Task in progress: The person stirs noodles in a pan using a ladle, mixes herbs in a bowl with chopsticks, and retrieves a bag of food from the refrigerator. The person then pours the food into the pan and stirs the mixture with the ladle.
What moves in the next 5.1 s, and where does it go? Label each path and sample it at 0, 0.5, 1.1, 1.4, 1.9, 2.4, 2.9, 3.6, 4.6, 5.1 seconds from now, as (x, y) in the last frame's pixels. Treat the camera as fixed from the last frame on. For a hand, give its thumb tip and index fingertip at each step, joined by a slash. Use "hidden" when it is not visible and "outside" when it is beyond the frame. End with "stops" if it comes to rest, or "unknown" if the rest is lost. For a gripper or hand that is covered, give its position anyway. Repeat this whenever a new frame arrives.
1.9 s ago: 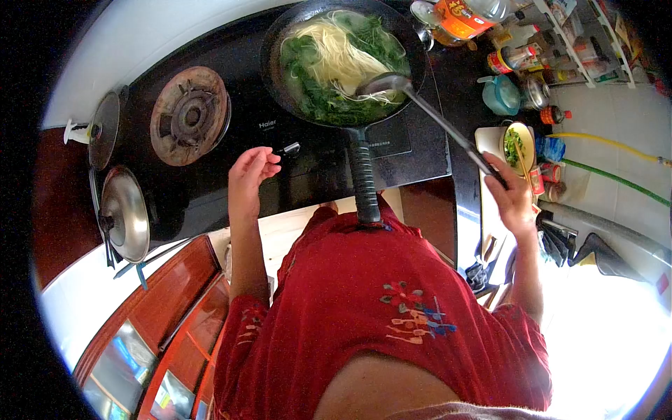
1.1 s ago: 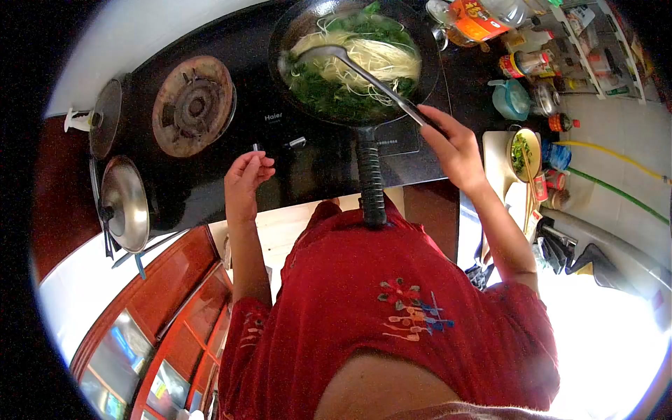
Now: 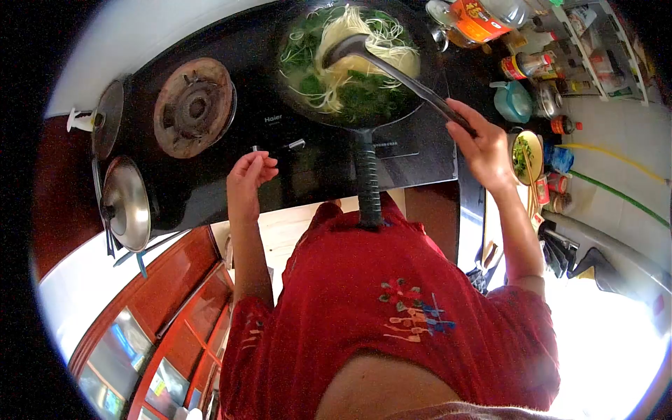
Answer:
long-handled metal ladle: (391, 70) (392, 37) (407, 82) (400, 104) (462, 85) (389, 55) (412, 86) (402, 20) (433, 91) (402, 63)
left hand: (258, 155)/(266, 153) (253, 167)/(260, 163) (266, 160)/(274, 156) (258, 164)/(266, 161) (262, 156)/(270, 153) (255, 165)/(263, 162) (252, 165)/(259, 161) (253, 170)/(261, 166) (258, 160)/(266, 157) (257, 158)/(265, 155)
right hand: (450, 127)/(453, 105) (445, 81)/(446, 68) (461, 116)/(446, 125) (460, 121)/(437, 134) (520, 131)/(506, 135) (433, 99)/(424, 98) (482, 123)/(455, 122) (460, 76)/(458, 54) (509, 118)/(486, 123) (478, 124)/(464, 97)

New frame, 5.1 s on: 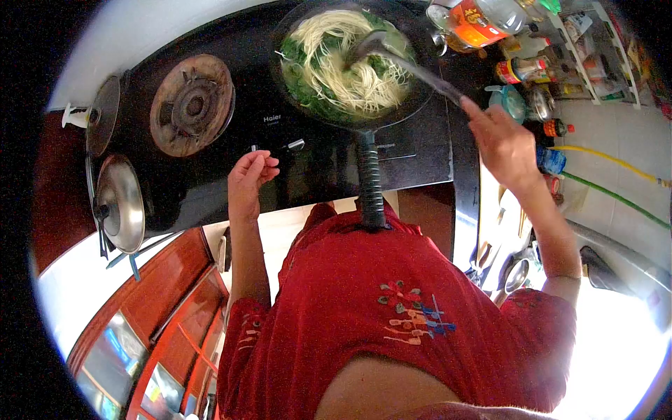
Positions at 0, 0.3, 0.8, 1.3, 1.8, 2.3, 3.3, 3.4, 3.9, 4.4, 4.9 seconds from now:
long-handled metal ladle: (410, 66) (384, 73) (355, 55) (390, 104) (426, 53) (371, 70) (417, 46) (400, 53) (372, 90) (430, 50) (391, 101)
right hand: (480, 126)/(467, 100) (433, 129)/(435, 104) (406, 108)/(411, 88) (462, 140)/(457, 118) (480, 109)/(482, 90) (437, 98)/(432, 79) (441, 90)/(437, 90) (427, 103)/(423, 103) (419, 155)/(418, 147) (453, 105)/(447, 105) (432, 144)/(405, 147)

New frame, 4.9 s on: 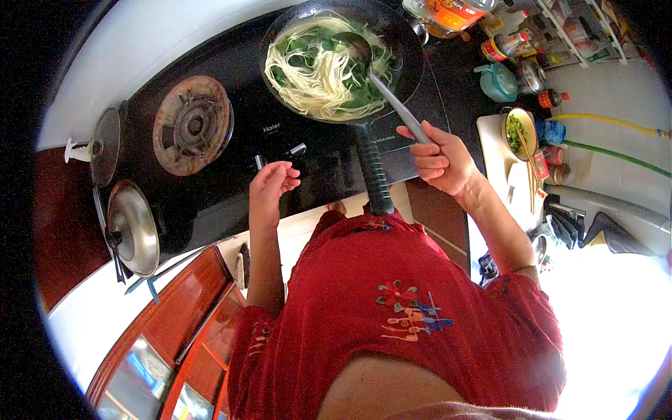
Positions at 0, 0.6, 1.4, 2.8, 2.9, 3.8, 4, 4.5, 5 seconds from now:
long-handled metal ladle: (381, 88) (388, 26) (415, 71) (386, 39) (352, 40) (441, 83) (449, 106) (412, 101) (410, 49)
left hand: (281, 166)/(289, 164) (276, 164)/(284, 162) (284, 152)/(291, 151) (293, 151)/(300, 150) (295, 149)/(302, 149) (295, 147)/(303, 148) (284, 159)/(293, 159) (275, 166)/(284, 166) (282, 170)/(291, 170)
right hand: (427, 123)/(402, 130) (426, 71)/(423, 72) (460, 115)/(441, 122) (434, 93)/(438, 77) (398, 83)/(403, 67) (501, 153)/(496, 143) (529, 164)/(522, 150) (468, 152)/(468, 132) (453, 95)/(454, 79)

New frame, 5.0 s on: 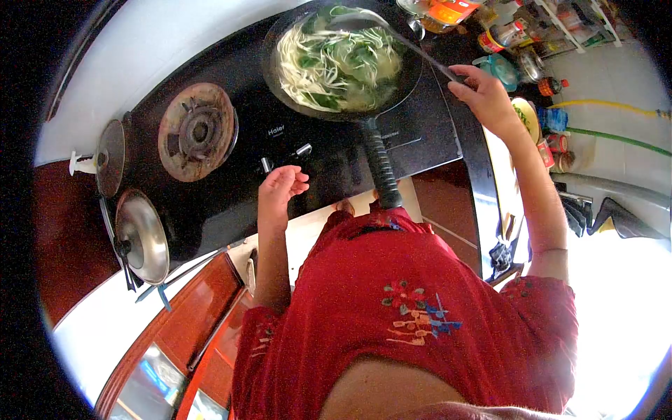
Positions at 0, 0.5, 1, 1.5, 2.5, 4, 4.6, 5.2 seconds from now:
long-handled metal ladle: (406, 43) (410, 52) (361, 81) (397, 50) (464, 83) (416, 68) (361, 26) (406, 64)
left hand: (289, 169)/(298, 168) (311, 174)/(319, 173) (379, 193)/(372, 173) (405, 219)/(406, 190) (406, 220)/(407, 192) (403, 221)/(403, 190) (403, 218)/(405, 194) (396, 223)/(403, 196)
right hand: (451, 85)/(451, 69) (428, 100)/(436, 91) (414, 138)/(417, 113) (422, 93)/(429, 76) (527, 138)/(525, 114) (482, 99)/(471, 90) (399, 70)/(405, 57) (459, 114)/(461, 94)

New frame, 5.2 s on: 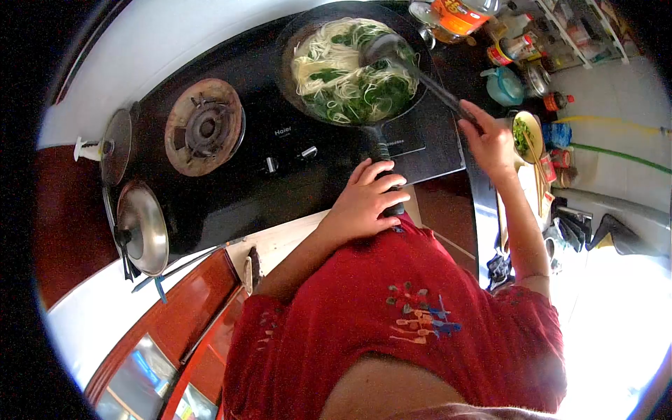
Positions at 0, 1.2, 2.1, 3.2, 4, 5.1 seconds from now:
long-handled metal ladle: (416, 71) (408, 80) (391, 93) (379, 72) (412, 84) (419, 82)
right hand: (464, 122)/(467, 103) (452, 136)/(458, 120) (444, 144)/(450, 129) (442, 128)/(438, 122) (457, 142)/(450, 145) (477, 152)/(450, 145)

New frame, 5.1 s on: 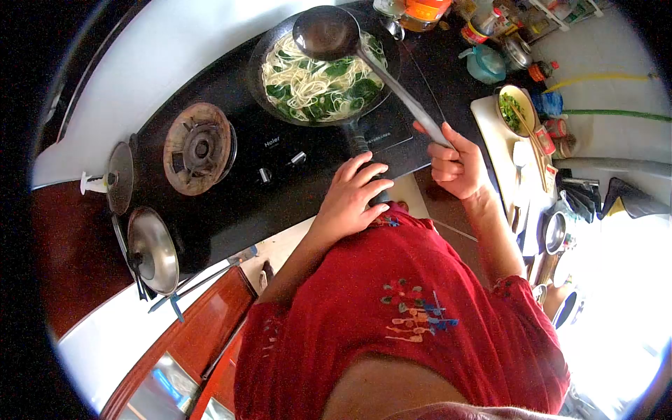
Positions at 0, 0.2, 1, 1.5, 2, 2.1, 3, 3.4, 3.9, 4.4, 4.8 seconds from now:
long-handled metal ladle: (378, 70) (380, 75) (438, 81) (505, 120) (547, 220) (551, 219) (541, 201) stops
left hand: (385, 207)/(388, 185) (387, 204)/(391, 183) (410, 195)/(411, 179) (470, 209)/(471, 197) (508, 224)/(510, 215) (514, 228)/(517, 219) (499, 224)/(499, 215) (500, 227)/(500, 218) (511, 227)/(517, 176) (509, 228)/(507, 180) (511, 230)/(508, 186)
right hand: (448, 125)/(420, 124) (455, 126)/(422, 128) (460, 145)/(457, 141) (518, 175)/(517, 165) (544, 259)/(547, 265) (543, 255)/(546, 261) (527, 212)/(524, 217) (517, 213)/(513, 226) (507, 222)/(530, 190) (494, 213)/(502, 182) (502, 208)/(507, 185)

